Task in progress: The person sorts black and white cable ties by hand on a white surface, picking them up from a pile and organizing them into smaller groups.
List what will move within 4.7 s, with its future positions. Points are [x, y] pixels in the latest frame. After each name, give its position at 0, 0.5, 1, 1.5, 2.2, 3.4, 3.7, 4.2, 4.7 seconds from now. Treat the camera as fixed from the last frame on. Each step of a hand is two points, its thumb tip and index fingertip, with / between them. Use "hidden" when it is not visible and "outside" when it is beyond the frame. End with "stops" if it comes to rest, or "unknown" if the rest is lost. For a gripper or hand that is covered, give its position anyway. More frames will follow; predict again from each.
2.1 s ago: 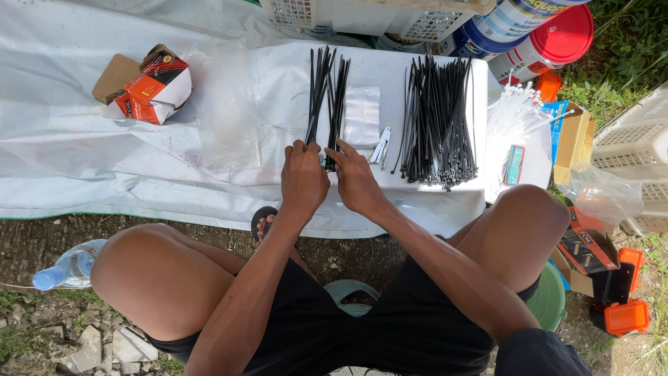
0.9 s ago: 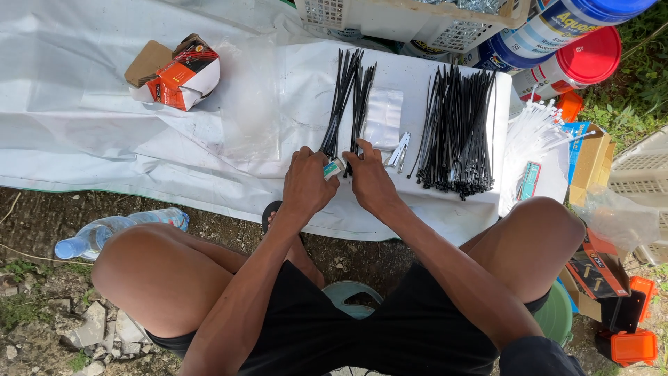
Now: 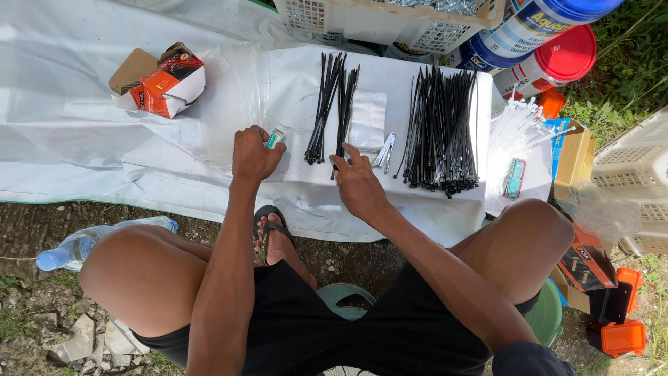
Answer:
small teal staple box: [274, 139] [264, 144] [264, 151] stops
small metal stapler: [385, 151] [385, 151] [385, 151] [385, 151] [403, 150] [411, 118] stops
stack of small clear plastic bags: [367, 120] [367, 120] [367, 120] [374, 115] [384, 115] [405, 113] stops
bunch of black cable ties: hidden hidden hidden hidden hidden hidden [463, 126] [442, 109] [422, 103]
left hand: [277, 147]/[267, 143] [267, 148]/[251, 146] [325, 138]/[319, 131] [365, 149]/[377, 127] [381, 142]/[386, 119] [396, 130]/[399, 118] [417, 160]/[419, 157] [451, 148]/[455, 147] [436, 135]/[436, 128]
right hand: [340, 173]/[334, 160] [342, 173]/[340, 155] [450, 133]/[450, 127] [404, 171]/[402, 157] [388, 166]/[390, 158] [422, 164]/[445, 163] [442, 153]/[443, 169] [434, 154]/[424, 167] [427, 155]/[415, 163]

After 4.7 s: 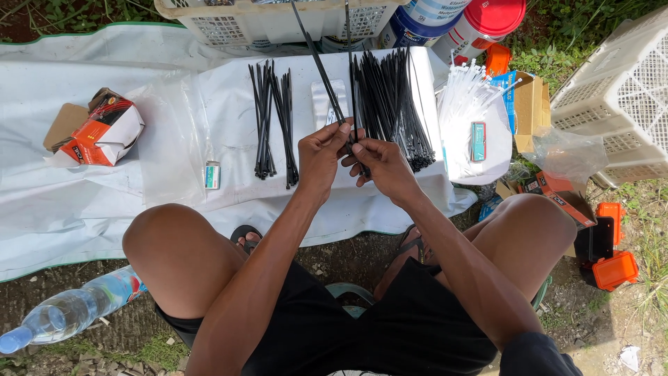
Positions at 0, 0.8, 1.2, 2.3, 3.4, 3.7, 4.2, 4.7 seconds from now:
bunch of black cable ties: [332, 96] [312, 100] [280, 103] [297, 91] [319, 103] [321, 104] [314, 101] [317, 98]
left hand: [350, 125]/[353, 117] [346, 135]/[350, 128] [323, 142]/[321, 131] [314, 126]/[330, 134] [355, 133]/[352, 144] [366, 137]/[359, 140] [333, 128]/[344, 138] [342, 125]/[348, 138]
right hand: [353, 145]/[345, 155] [347, 147]/[344, 154] [355, 141]/[350, 145] [367, 136]/[360, 127] [383, 138]/[381, 144] [372, 144]/[371, 145] [364, 143]/[363, 143] [351, 151]/[352, 146]

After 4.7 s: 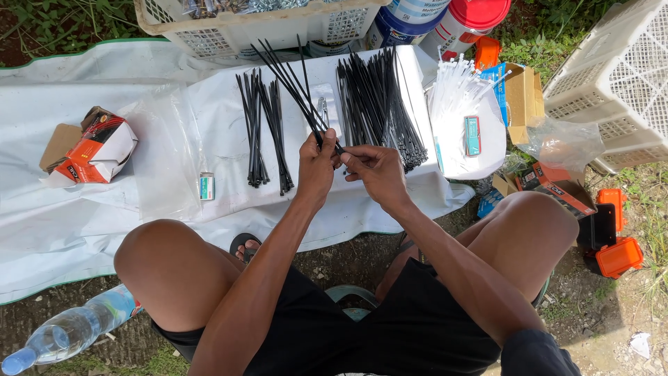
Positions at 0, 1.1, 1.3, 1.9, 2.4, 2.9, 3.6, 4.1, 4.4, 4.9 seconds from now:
bunch of black cable ties: [304, 104] [285, 99] [297, 103] [310, 105] [320, 107] [311, 98] [319, 103] [317, 102] [326, 97] [309, 104]
left hand: [330, 130]/[337, 142] [306, 130]/[321, 144] [316, 136]/[329, 152] [331, 135]/[338, 149] [354, 144]/[355, 144] [330, 138]/[340, 146] [332, 134]/[344, 142] [330, 129]/[338, 141] [350, 134]/[347, 138] [321, 132]/[336, 145]
right hand: [341, 155]/[342, 150] [360, 153]/[367, 158] [354, 166]/[373, 158] [374, 138]/[374, 148] [363, 145]/[356, 147] [362, 139]/[356, 142] [357, 139]/[353, 143] [357, 138]/[351, 142] [351, 142]/[345, 148] [355, 136]/[349, 137]

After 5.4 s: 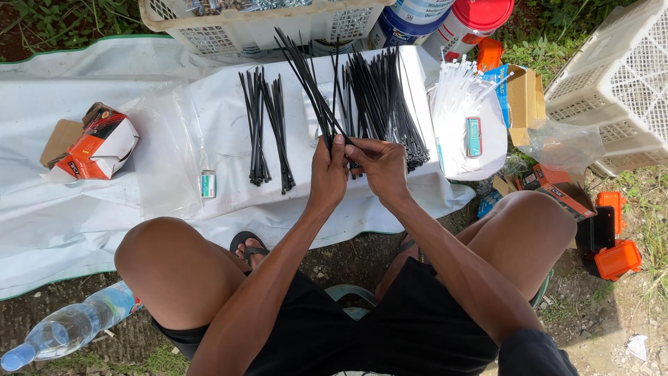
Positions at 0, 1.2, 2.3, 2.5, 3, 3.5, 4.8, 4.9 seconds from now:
bunch of black cable ties: [320, 102] [366, 117] [332, 123] [292, 120] stops
bunch of black cable ties: hidden hidden hidden [365, 74] [372, 77] [375, 76] [296, 107] [301, 108]
left hand: [338, 136]/[347, 147] [347, 155]/[342, 147] [323, 165]/[326, 165] [304, 149]/[306, 149] [309, 162]/[296, 146] [297, 149]/[294, 143] [307, 125]/[323, 134] [311, 128]/[325, 132]
right hand: [344, 147]/[348, 139] [333, 126]/[341, 126] [314, 111]/[326, 116] [341, 96]/[349, 96] [350, 105]/[358, 104] [384, 105]/[367, 111] [348, 137]/[349, 139] [352, 144]/[359, 142]

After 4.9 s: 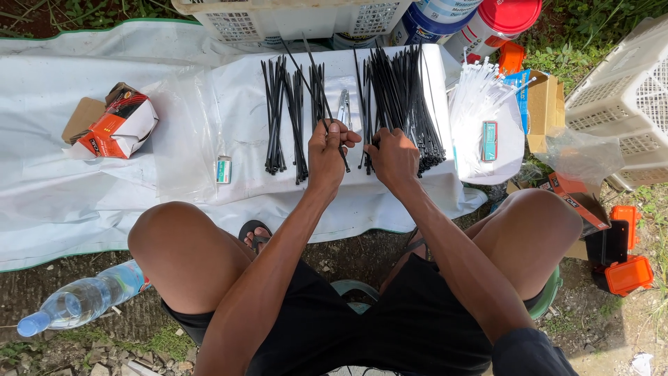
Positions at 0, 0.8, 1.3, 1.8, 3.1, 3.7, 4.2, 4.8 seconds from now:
bunch of black cable ties: [324, 104] [337, 107] [320, 111] [329, 113] [345, 109] [342, 120] [321, 124] [341, 112]
left hand: [332, 125]/[346, 131] [345, 133]/[359, 136] [331, 134]/[346, 141] [337, 137]/[353, 146] [365, 132]/[370, 135] [353, 141]/[364, 138] [339, 144]/[350, 146] [339, 131]/[348, 140]
right hand: [369, 145]/[377, 143] [365, 132]/[366, 132] [368, 143]/[371, 142] [365, 144]/[376, 143] [387, 138]/[382, 142] [385, 122]/[378, 129] [376, 132]/[370, 141] [358, 145]/[358, 146]

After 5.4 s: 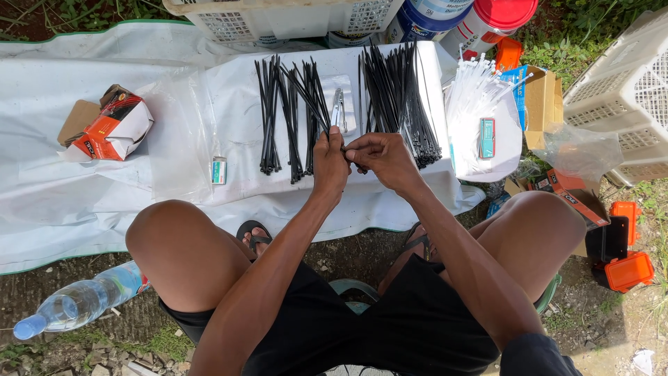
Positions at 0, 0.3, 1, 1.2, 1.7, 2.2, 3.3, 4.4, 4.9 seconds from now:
bunch of black cable ties: [319, 113] [316, 106] [326, 109] [334, 111] [332, 109] [323, 100] [337, 104] [370, 124] [369, 107]
left hand: [330, 128]/[343, 143] [323, 122]/[338, 141] [338, 122]/[350, 140] [350, 124]/[354, 139] [340, 133]/[350, 139] [330, 121]/[342, 136] [350, 124]/[349, 146] [362, 149]/[359, 123] [347, 150]/[346, 140]
right hand: [346, 154]/[348, 148] [362, 164]/[369, 163] [369, 142]/[369, 142] [357, 152]/[356, 153] [354, 155]/[352, 156] [362, 144]/[359, 150] [345, 168]/[346, 168] [351, 136]/[348, 133] [362, 118]/[355, 123]

